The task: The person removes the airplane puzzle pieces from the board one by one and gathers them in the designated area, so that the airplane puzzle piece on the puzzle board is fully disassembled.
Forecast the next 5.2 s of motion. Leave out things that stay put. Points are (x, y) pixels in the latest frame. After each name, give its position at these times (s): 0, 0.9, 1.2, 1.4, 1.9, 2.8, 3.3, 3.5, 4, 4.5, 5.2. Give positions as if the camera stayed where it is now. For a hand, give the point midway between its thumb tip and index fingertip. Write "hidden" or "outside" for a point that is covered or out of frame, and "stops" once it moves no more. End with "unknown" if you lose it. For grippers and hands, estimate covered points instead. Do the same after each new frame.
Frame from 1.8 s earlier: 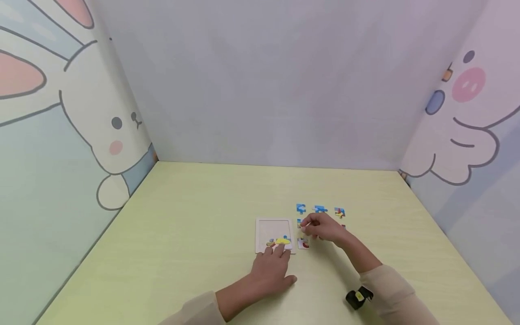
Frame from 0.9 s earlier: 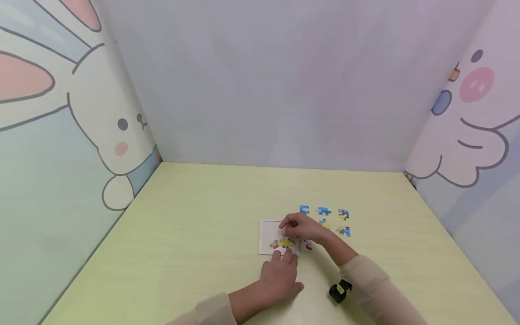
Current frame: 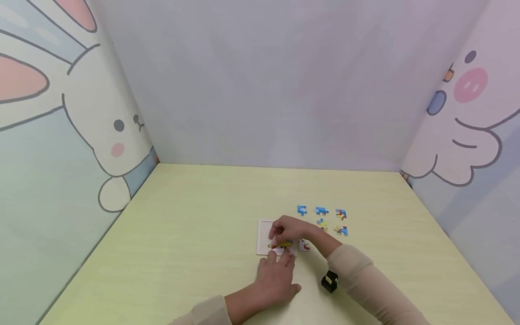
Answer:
white, red and yellow airplane puzzle edge piece: (276, 247) (276, 247) (276, 246) (277, 245) (274, 242) (284, 237) (299, 242) (303, 240) (308, 240) (321, 245) (323, 247)
right hand: (272, 245) (274, 246) (276, 245) (277, 244) (275, 242) (285, 237) (300, 238) (304, 238) (311, 238) (321, 241) (323, 245)

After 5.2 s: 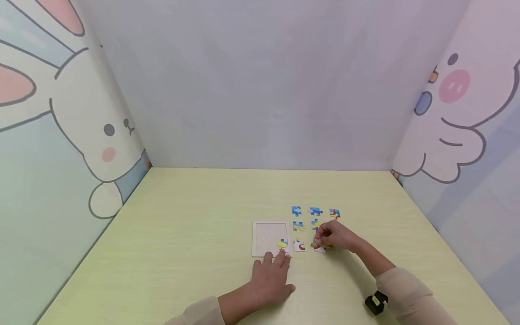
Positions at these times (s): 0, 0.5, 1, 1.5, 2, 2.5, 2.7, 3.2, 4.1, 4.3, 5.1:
left hand: (293, 277) (293, 277) (292, 280) (289, 277) (273, 254) (265, 248) stops
right hand: (319, 245) (317, 245) (318, 240) (302, 240) (289, 247) (284, 248) (283, 248) (282, 247) (284, 245) stops

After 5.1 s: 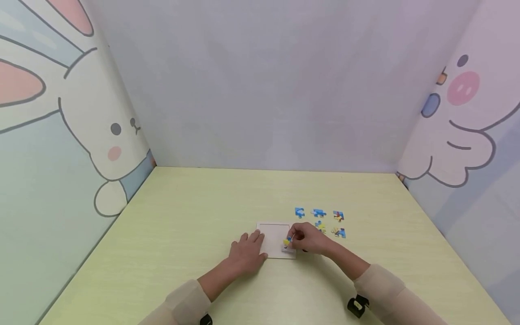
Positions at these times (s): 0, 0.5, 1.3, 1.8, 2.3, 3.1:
yellow, blue and white airplane puzzle corner piece: (288, 243) (298, 241) (313, 241) (322, 241) (328, 244) (346, 251)
right hand: (289, 246) (301, 243) (316, 243) (325, 244) (332, 245) (350, 250)

